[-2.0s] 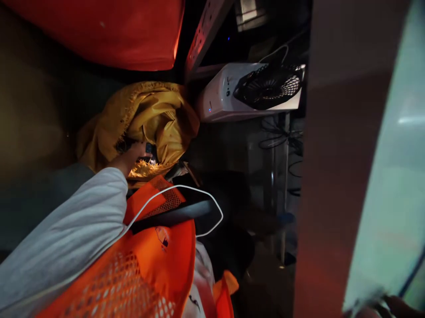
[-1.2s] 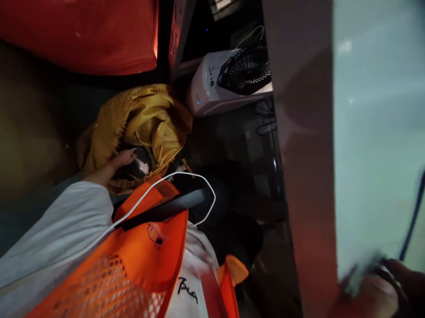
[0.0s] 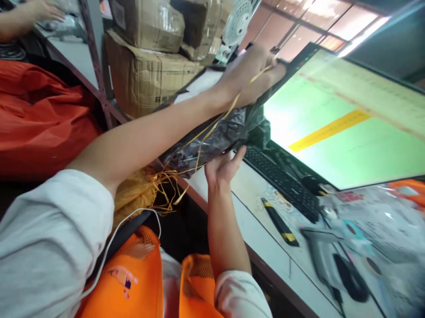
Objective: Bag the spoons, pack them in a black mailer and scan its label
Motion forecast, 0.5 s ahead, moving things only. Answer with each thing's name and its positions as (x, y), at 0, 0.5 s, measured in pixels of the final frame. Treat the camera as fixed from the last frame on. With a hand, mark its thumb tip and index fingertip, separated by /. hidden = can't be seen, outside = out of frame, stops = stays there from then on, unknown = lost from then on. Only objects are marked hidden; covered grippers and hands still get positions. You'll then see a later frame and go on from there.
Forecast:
black plastic mailer package: (219, 134) (216, 119)
left hand: (283, 57)/(251, 96) (173, 146)/(170, 140)
right hand: (243, 142)/(219, 132) (259, 157)/(251, 154)

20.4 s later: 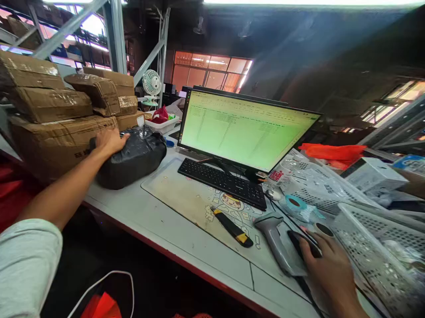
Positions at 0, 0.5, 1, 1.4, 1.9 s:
black plastic mailer package: (131, 156) (139, 190) stops
gray barcode scanner: (279, 241) (273, 231) (248, 199) (211, 150) (260, 206)
black computer mouse: (304, 245) (301, 259) stops
left hand: (132, 132)/(116, 136) (138, 201)/(137, 199) (139, 200)/(138, 198) (137, 200)/(137, 197) (112, 205)/(111, 188)
right hand: (302, 238)/(304, 230) (267, 242)/(279, 240) unknown

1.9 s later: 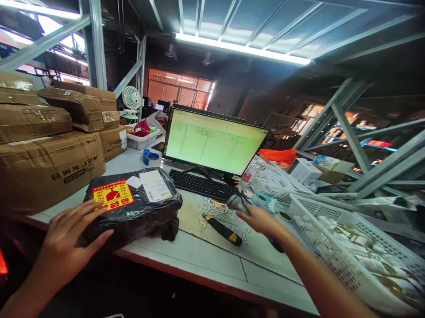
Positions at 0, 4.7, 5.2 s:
gray barcode scanner: (240, 206) (251, 239) (251, 239)
black computer mouse: (277, 245) (272, 229) (272, 230)
right hand: (236, 210)/(240, 213) (269, 231)/(268, 223) (269, 231)/(268, 223)

